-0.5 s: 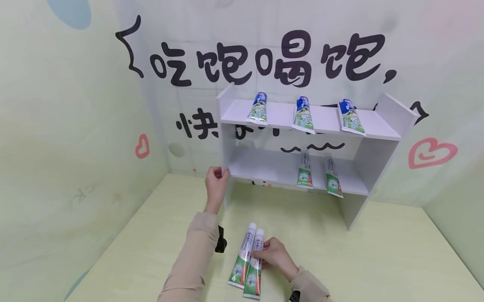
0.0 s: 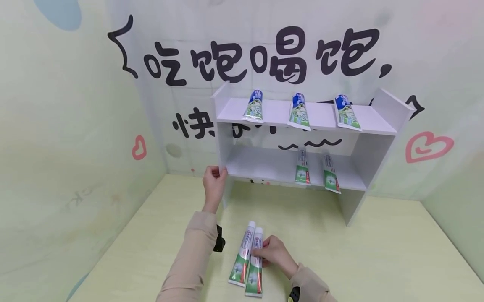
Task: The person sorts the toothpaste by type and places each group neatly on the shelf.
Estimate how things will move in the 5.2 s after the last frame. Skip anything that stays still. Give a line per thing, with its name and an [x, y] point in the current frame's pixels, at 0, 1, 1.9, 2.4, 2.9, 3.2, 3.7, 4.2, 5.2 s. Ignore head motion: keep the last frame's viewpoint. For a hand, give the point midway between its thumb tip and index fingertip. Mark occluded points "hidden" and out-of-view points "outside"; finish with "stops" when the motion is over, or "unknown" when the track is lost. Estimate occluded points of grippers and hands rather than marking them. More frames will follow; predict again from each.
green and white toothpaste tube: [256, 264] [257, 264] [262, 256] [267, 238] [266, 231] [267, 225] [268, 214] [272, 200] [276, 181]
right hand: [249, 250] [249, 250] [256, 240] [258, 223] [257, 216] [259, 211] [260, 200] [264, 187] [271, 168]

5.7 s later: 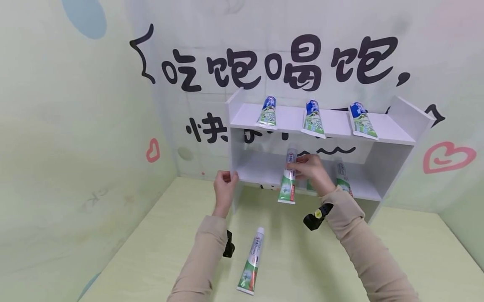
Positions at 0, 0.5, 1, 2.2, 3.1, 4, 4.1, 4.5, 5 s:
right hand: [284, 164] [282, 161] [282, 160] [283, 162] [284, 165] [272, 178] [270, 180] [266, 191] [264, 207]

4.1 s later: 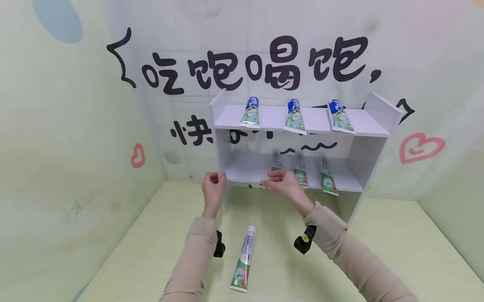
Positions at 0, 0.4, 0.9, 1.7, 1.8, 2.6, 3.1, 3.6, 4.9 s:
right hand: [257, 179] [253, 190] [252, 205] [251, 226] [250, 228] [243, 241] [239, 245] [235, 248] [236, 248]

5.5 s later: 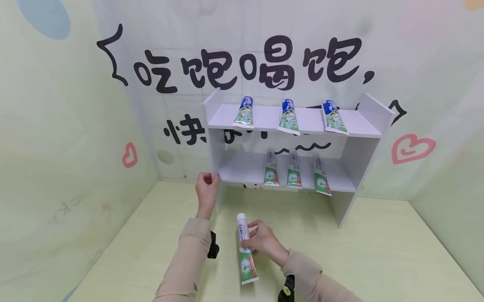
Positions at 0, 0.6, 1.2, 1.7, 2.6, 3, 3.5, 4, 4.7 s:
green and white toothpaste tube: [246, 250] [250, 232] [252, 210] [249, 195] [242, 176] [241, 173] stops
right hand: [236, 236] [240, 216] [241, 196] [239, 183] [236, 163] stops

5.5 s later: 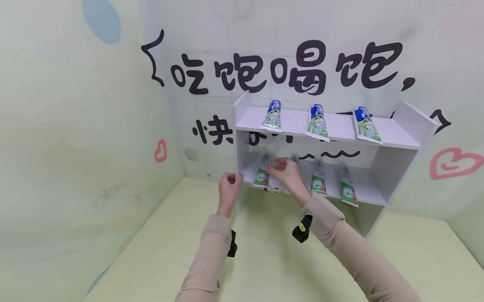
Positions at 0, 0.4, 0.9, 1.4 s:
right hand: [263, 165] [284, 179] [303, 197] [308, 207]

